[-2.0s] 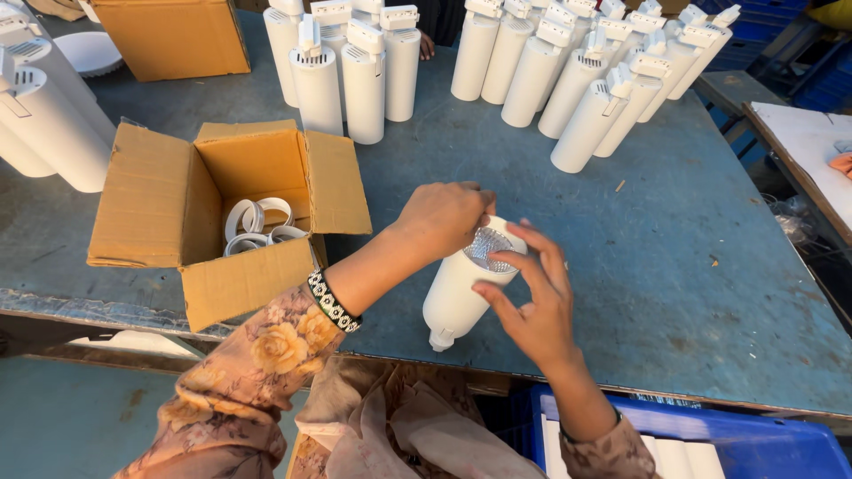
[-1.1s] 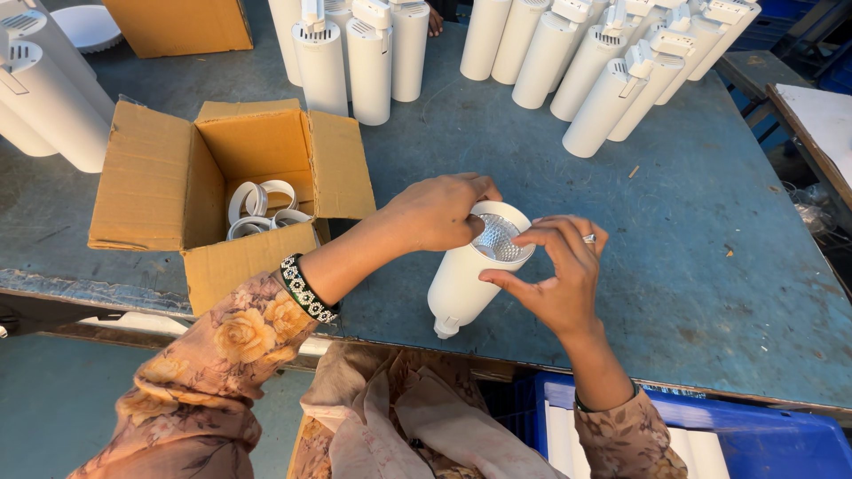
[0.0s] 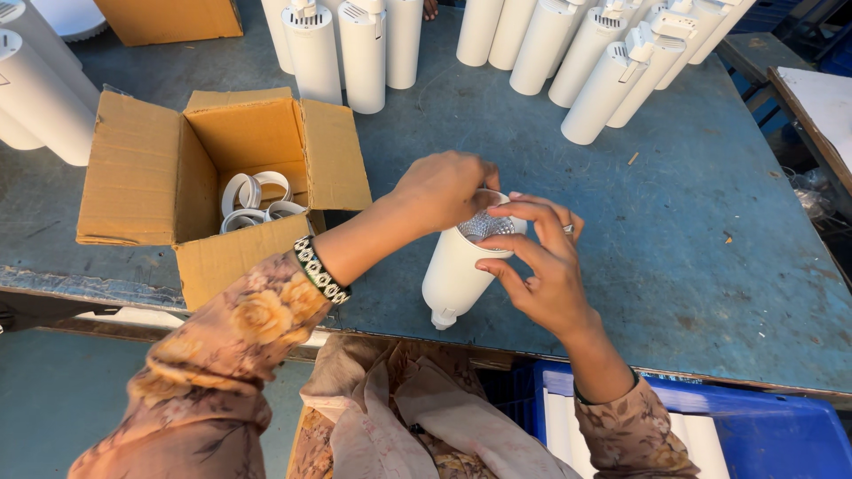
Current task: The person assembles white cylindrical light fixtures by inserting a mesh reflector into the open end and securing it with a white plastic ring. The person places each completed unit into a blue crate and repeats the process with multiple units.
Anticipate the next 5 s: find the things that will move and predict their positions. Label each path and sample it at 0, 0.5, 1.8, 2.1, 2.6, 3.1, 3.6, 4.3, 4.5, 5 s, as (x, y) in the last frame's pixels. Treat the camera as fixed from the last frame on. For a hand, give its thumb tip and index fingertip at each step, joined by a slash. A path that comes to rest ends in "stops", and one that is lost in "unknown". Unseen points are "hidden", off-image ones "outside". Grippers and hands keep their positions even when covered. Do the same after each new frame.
white cylindrical light fixture: (463, 262) (464, 264) (463, 261) (467, 258) (459, 259) (461, 261) (462, 264) (456, 261) (448, 265) (438, 267)
white plastic ring: (489, 221) (490, 223) (480, 221) (487, 220) (482, 219) (477, 218) (479, 223) (470, 218) (458, 221) (444, 223)
left hand: (490, 201)/(487, 194) (471, 210)/(482, 195) (473, 196)/(485, 191) (472, 211)/(488, 186) (477, 194)/(484, 188) (479, 204)/(478, 190) (455, 206)/(482, 194) (457, 205)/(469, 191) (459, 193)/(461, 184) (447, 195)/(442, 186)
right hand: (478, 268)/(487, 247) (484, 271)/(515, 242) (467, 263)/(493, 250) (475, 261)/(503, 239) (474, 263)/(495, 250) (467, 263)/(480, 239) (464, 265)/(500, 233) (459, 265)/(479, 231) (447, 268)/(457, 247) (439, 273)/(446, 250)

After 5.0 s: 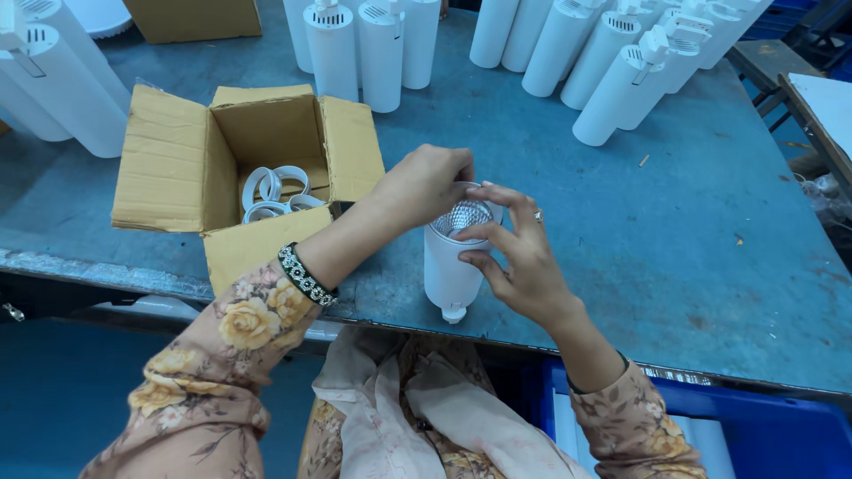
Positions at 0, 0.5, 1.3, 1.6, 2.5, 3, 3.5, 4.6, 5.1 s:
white cylindrical light fixture: (458, 257) (465, 252) (467, 255) (467, 254) (470, 253) (469, 258) (469, 259) (475, 267) (469, 263)
white plastic ring: (465, 214) (474, 214) (476, 216) (480, 216) (488, 216) (483, 222) (482, 228) (497, 240) (492, 240)
left hand: (467, 187)/(462, 179) (461, 193)/(472, 179) (484, 183)/(481, 177) (477, 184)/(483, 180) (484, 184)/(476, 176) (491, 199)/(489, 185) (498, 204)/(490, 189) (492, 220)/(505, 204) (489, 213)/(503, 199)
right hand: (459, 262)/(467, 239) (464, 258)/(479, 228) (464, 262)/(482, 240) (471, 267)/(501, 243) (482, 262)/(503, 241) (476, 270)/(486, 241) (471, 279)/(480, 251) (477, 273)/(504, 234) (481, 280)/(502, 239)

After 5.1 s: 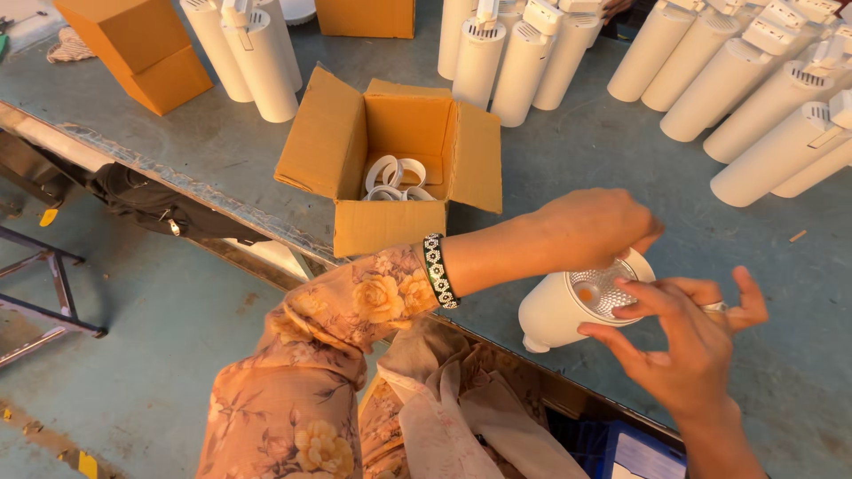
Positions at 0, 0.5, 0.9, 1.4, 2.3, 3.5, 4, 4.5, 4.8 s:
white cylindrical light fixture: (578, 301) (581, 306) (579, 304) (599, 309) (585, 320) (564, 265) (576, 273) (559, 278) (570, 282)
white plastic ring: (610, 285) (609, 283) (614, 285) (644, 281) (623, 290) (564, 228) (592, 241) (558, 256) (578, 258)
left hand: (611, 256)/(631, 246) (622, 270)/(633, 251) (609, 259)/(637, 255) (651, 326)/(682, 268) (621, 324)/(656, 290) (536, 267)/(611, 224) (572, 248)/(618, 200) (580, 242)/(567, 197) (531, 294)/(625, 261)
right hand: (588, 321)/(627, 286) (578, 327)/(606, 291) (591, 330)/(615, 299) (575, 325)/(596, 277) (568, 340)/(604, 275) (527, 284)/(584, 230) (542, 293)/(606, 244) (526, 306)/(589, 247) (532, 311)/(588, 249)

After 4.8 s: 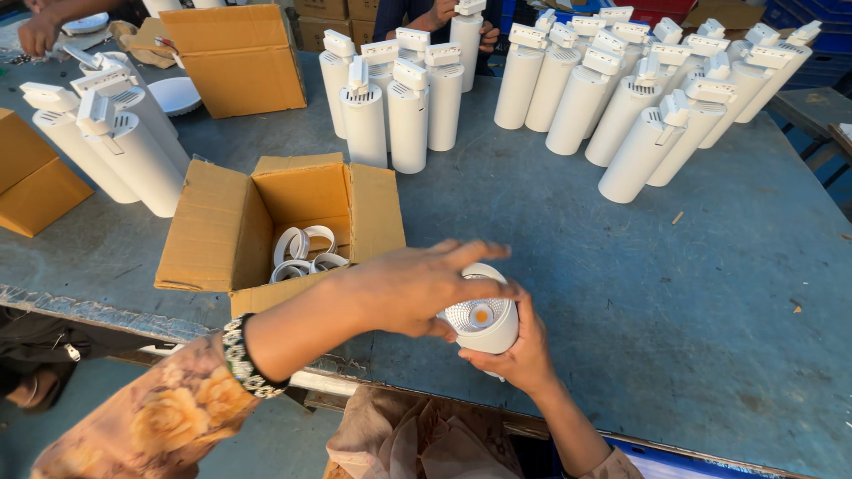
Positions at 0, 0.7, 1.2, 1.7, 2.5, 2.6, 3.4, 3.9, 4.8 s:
white cylindrical light fixture: (483, 319) (474, 324) (461, 319) (540, 319) outside outside outside hidden hidden
white plastic ring: (475, 299) (458, 309) (408, 256) (315, 247) hidden hidden hidden hidden (332, 276)
left hand: (444, 346)/(515, 292) (434, 350)/(485, 299) (411, 234)/(401, 230) (319, 260)/(303, 221) outside/(729, 442) outside/(735, 442) outside/(725, 447) outside/(732, 437) (452, 366)/(449, 354)
right hand: (462, 353)/(498, 279) (455, 362)/(486, 281) (450, 359)/(479, 283) (519, 349)/(544, 298) outside outside outside outside (438, 211)/(446, 184)

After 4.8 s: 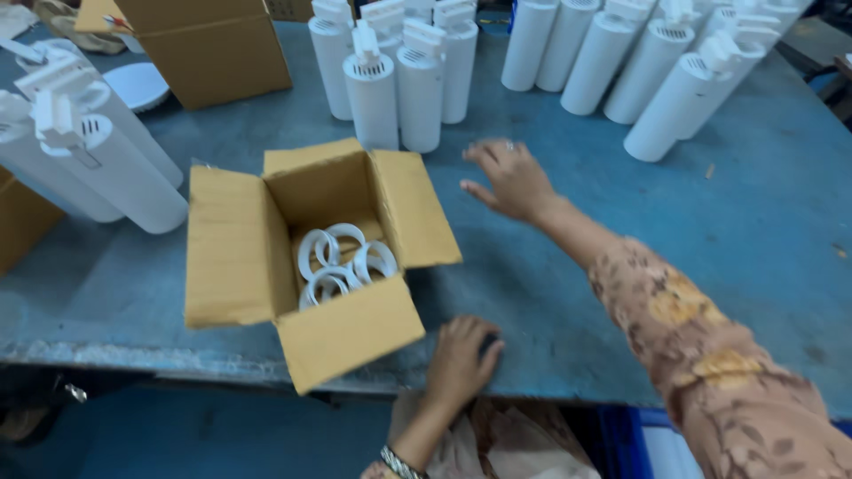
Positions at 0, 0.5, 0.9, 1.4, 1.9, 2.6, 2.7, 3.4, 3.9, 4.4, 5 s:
white cylindrical light fixture: (421, 94) (415, 100) (460, 112) (564, 289) (564, 330) (568, 343) (556, 326) (538, 340) (542, 338) (541, 338) (546, 334)
left hand: (499, 346)/(493, 334) (503, 361)/(497, 354) (494, 346)/(488, 343) (503, 345)/(466, 297) (499, 354)/(498, 344) (519, 379)/(513, 374) (548, 385)/(542, 371) (538, 305)/(542, 280) (574, 278)/(566, 268) (554, 286)/(566, 275) (563, 278)/(559, 268)
right hand: (465, 187)/(471, 157) (387, 57)/(400, 19) (476, 78)/(491, 57) (634, 283)/(639, 276) (624, 321)/(634, 291) (558, 391)/(562, 316) (570, 386)/(579, 310) (578, 386)/(616, 346) (574, 368)/(591, 355) (572, 370)/(608, 352) (582, 366)/(601, 342)

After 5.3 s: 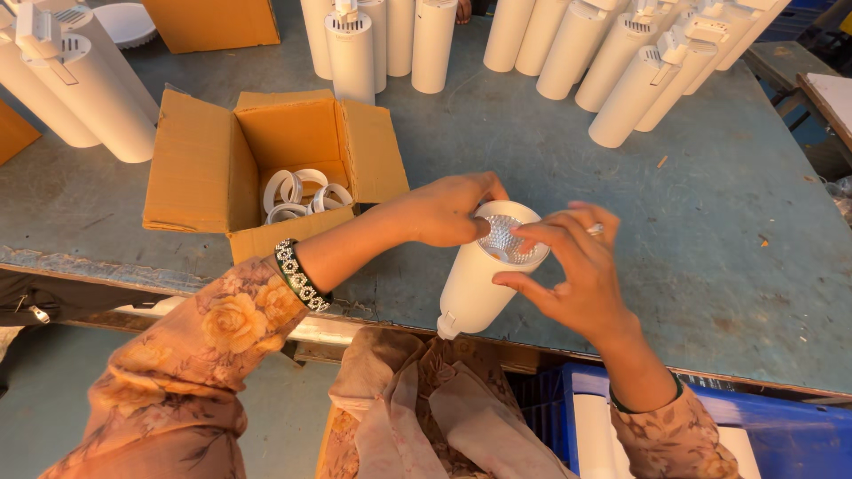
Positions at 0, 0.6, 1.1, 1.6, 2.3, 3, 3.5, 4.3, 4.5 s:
left hand: (482, 229)/(503, 201) (488, 227)/(520, 208) (498, 209)/(514, 208) (497, 213)/(503, 203) (485, 225)/(502, 188) (495, 221)/(500, 213) (492, 222)/(492, 207) (499, 216)/(501, 211) (496, 212)/(500, 210)
right hand: (495, 277)/(519, 237) (501, 286)/(526, 244) (485, 283)/(496, 268) (493, 285)/(510, 254) (504, 289)/(515, 251) (484, 288)/(508, 277) (491, 282)/(523, 257) (468, 283)/(497, 240) (466, 283)/(493, 252)

